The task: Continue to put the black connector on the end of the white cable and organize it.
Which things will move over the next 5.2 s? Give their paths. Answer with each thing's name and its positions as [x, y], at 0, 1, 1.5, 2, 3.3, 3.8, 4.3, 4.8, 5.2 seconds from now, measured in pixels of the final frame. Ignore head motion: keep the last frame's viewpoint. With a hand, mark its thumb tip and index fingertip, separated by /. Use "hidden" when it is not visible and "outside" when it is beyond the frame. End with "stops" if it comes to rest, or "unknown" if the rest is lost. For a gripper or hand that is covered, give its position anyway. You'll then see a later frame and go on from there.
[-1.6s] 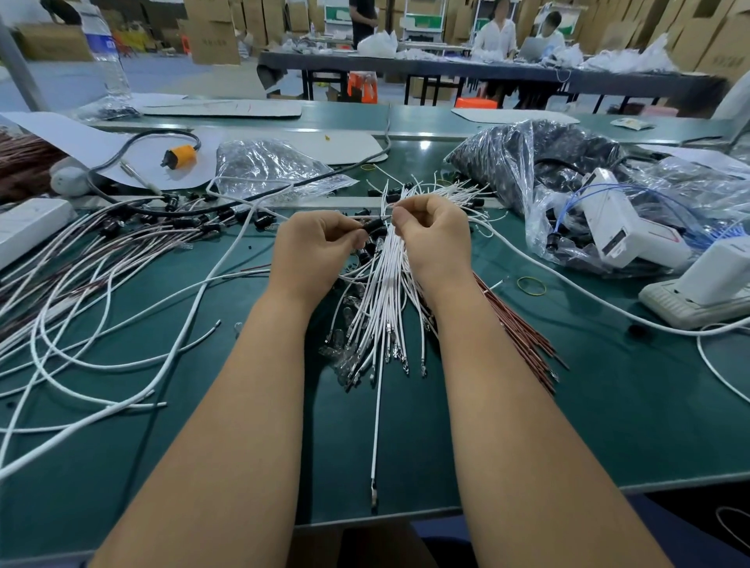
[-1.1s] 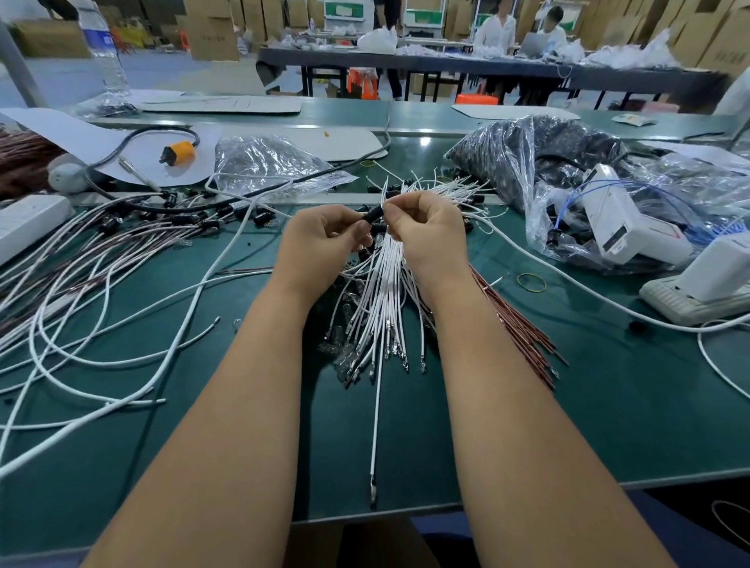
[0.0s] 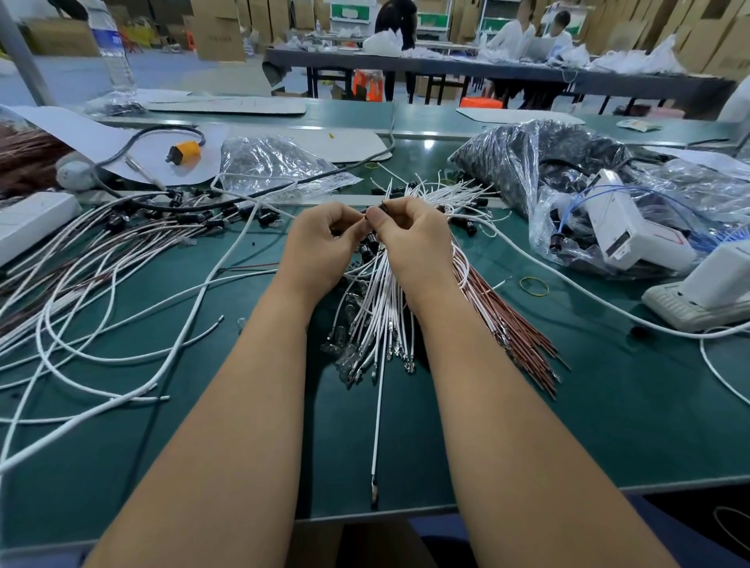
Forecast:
black connector: [374, 212] [354, 214] [374, 213] [370, 218] [373, 216] [367, 216] [371, 218] [359, 204] [354, 206]
left hand: [370, 222]/[369, 226] [351, 233]/[366, 216] [364, 226]/[365, 226] [362, 232]/[364, 225] [363, 229]/[368, 229] [368, 226]/[369, 228] [366, 226]/[366, 234] [356, 219]/[367, 214] [362, 226]/[372, 212]
right hand: [369, 209]/[372, 212] [342, 226]/[359, 224] [358, 220]/[365, 217] [383, 209]/[382, 210] [376, 224]/[377, 216] [370, 212]/[370, 219] [375, 202]/[379, 212] [347, 221]/[354, 204] [344, 220]/[356, 212]

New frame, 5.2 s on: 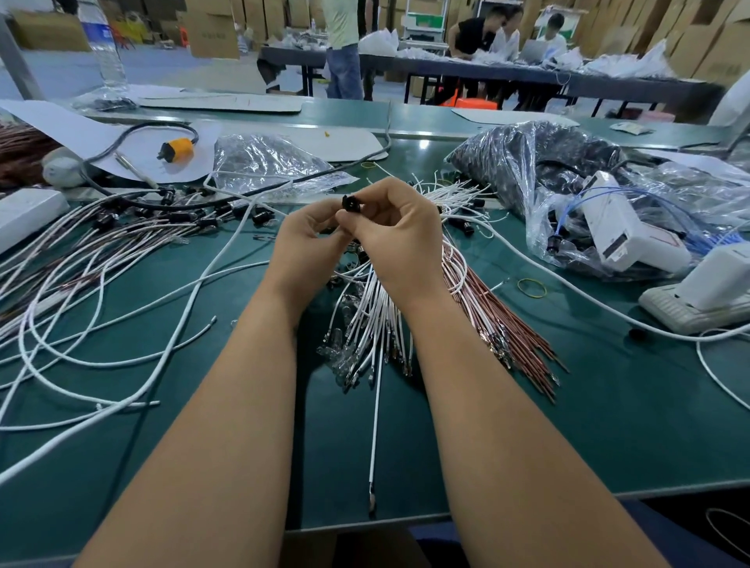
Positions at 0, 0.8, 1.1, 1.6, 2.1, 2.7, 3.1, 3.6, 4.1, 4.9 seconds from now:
black connector: [350, 204] [361, 214] [365, 214] [363, 216] [363, 214] [369, 214] [372, 213] [372, 210] [367, 214] [367, 215]
left hand: [358, 225]/[369, 211] [358, 225]/[360, 225] stops
right hand: [341, 219]/[353, 210] [361, 212]/[360, 211] [367, 210]/[367, 212] [363, 216]/[362, 222] [366, 213]/[369, 216] [368, 210]/[374, 212] [375, 202]/[380, 206] [378, 201]/[387, 197] [373, 203]/[377, 201] [393, 209]/[386, 198]

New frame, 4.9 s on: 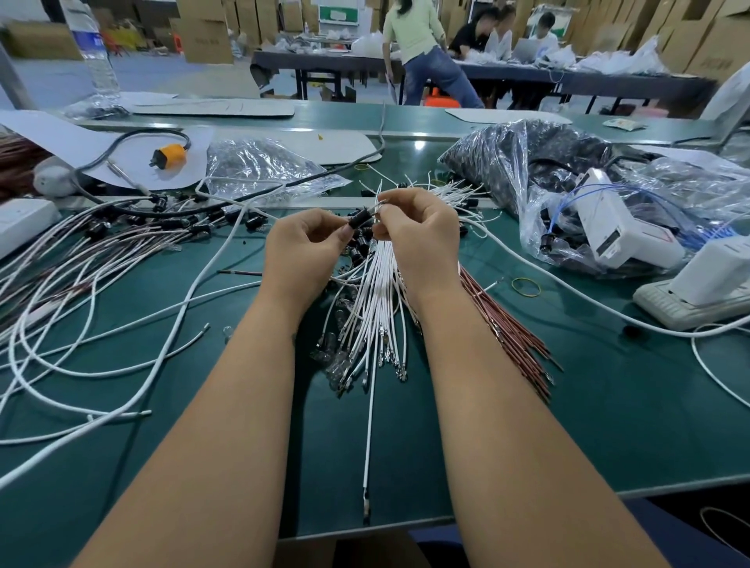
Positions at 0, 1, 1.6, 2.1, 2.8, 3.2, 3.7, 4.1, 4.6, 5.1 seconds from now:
left hand: [351, 228]/[355, 229] [356, 232]/[360, 233] [350, 224]/[352, 225] [348, 222]/[350, 224] [354, 229]/[357, 229] [353, 226]/[359, 228] [354, 227]/[360, 227] [353, 227]/[356, 229] [350, 227]/[362, 215] [361, 228]/[360, 223]
right hand: [385, 213]/[378, 202] [379, 210]/[375, 203] [384, 212]/[380, 203] [380, 208]/[380, 203] [384, 211]/[379, 203] [387, 211]/[380, 207] [381, 206]/[378, 208] [378, 212]/[368, 207] [369, 216]/[372, 200] [381, 212]/[374, 203]

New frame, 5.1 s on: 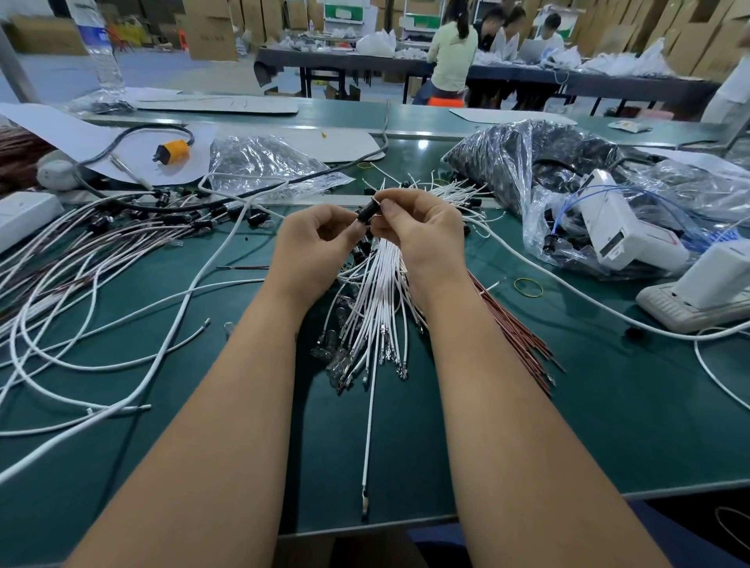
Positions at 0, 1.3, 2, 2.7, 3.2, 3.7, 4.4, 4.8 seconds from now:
black connector: [368, 211] [366, 213] [361, 214] [356, 212] [305, 185] [325, 197] [344, 203] [358, 219]
white cable with brown lead: [206, 287] [207, 282] [206, 281] [204, 279] [201, 273] [201, 273] [201, 270] [203, 267]
left hand: [363, 225]/[362, 221] [359, 228]/[362, 228] [359, 225]/[362, 227] [351, 218]/[362, 217] [304, 201]/[313, 193] [330, 200]/[334, 199] [332, 215]/[344, 217] [343, 224]/[354, 229]
right hand: [383, 209]/[376, 200] [386, 212]/[382, 202] [364, 216]/[371, 221] [360, 205]/[362, 197] [338, 243]/[331, 212] [311, 261]/[322, 235] [376, 200]/[372, 205] [380, 203]/[379, 207]

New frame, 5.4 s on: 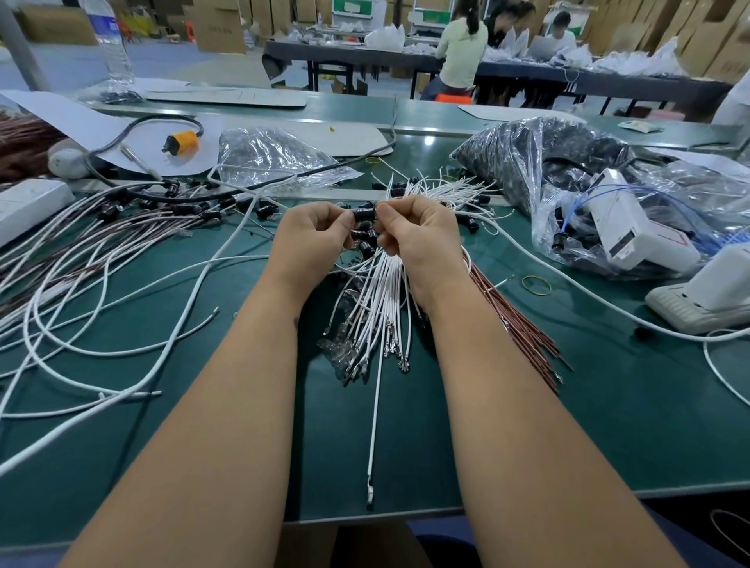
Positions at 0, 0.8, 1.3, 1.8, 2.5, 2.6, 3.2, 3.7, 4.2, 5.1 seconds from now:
black connector: [363, 214] [369, 217] [368, 211] [374, 213] [372, 217] [373, 209] [377, 202] [510, 194] hidden hidden
white cable with brown lead: [211, 261] [212, 258] [215, 267] [215, 268] [211, 267] [212, 269] [212, 271] [267, 282] outside hidden
left hand: [350, 211]/[355, 228] [357, 219]/[365, 232] [364, 218]/[361, 225] [366, 222]/[365, 221] [365, 223]/[367, 227] [364, 217]/[367, 221] [371, 209]/[377, 215] [387, 209]/[395, 213] outside [356, 228]/[353, 199]
right hand: [380, 210]/[379, 211] [387, 204]/[379, 212] [410, 197]/[401, 201] [391, 200]/[385, 201] [381, 205]/[380, 216] [391, 195]/[376, 207] [387, 196]/[387, 194] [502, 194]/[511, 197] [397, 188]/[426, 164] [403, 242]/[410, 246]

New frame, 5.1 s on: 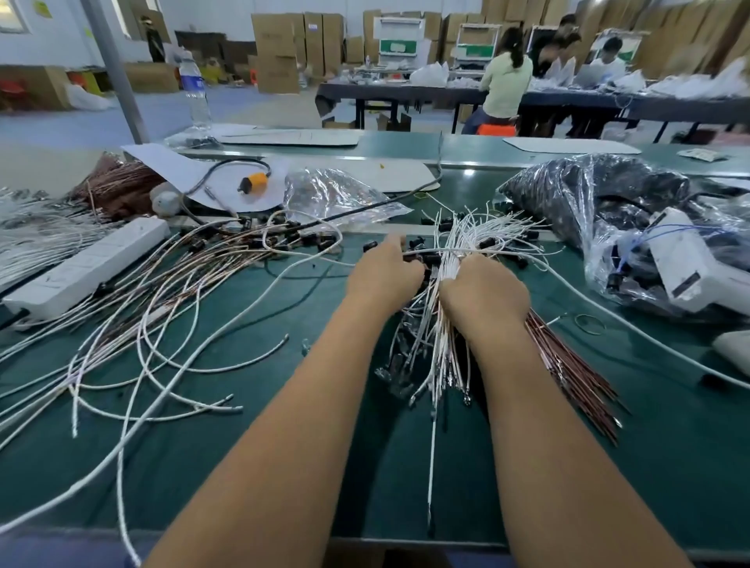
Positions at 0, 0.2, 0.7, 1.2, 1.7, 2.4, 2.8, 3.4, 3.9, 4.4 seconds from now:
white cable: [439, 251] [438, 248] [448, 252] [440, 225] [452, 252] [514, 259] [533, 295] [539, 300] [536, 297] [532, 297]
black connector: hidden hidden hidden hidden hidden hidden hidden [399, 263] [396, 234] [396, 231]
left hand: [410, 263]/[407, 236] [401, 268]/[408, 237] [445, 299]/[432, 312] [412, 236]/[422, 244] [404, 247]/[415, 239] [407, 256]/[410, 242] [400, 236]/[391, 226] [425, 266]/[427, 263] [387, 229]/[396, 220] [385, 232]/[391, 223]
right hand: [455, 277]/[461, 281] [446, 268]/[459, 280] [471, 269]/[468, 275] [468, 221]/[464, 226] [564, 251]/[560, 214] [437, 247]/[428, 249] [458, 250]/[446, 247] [457, 244]/[447, 240] [443, 244]/[432, 238] [448, 245]/[437, 242]

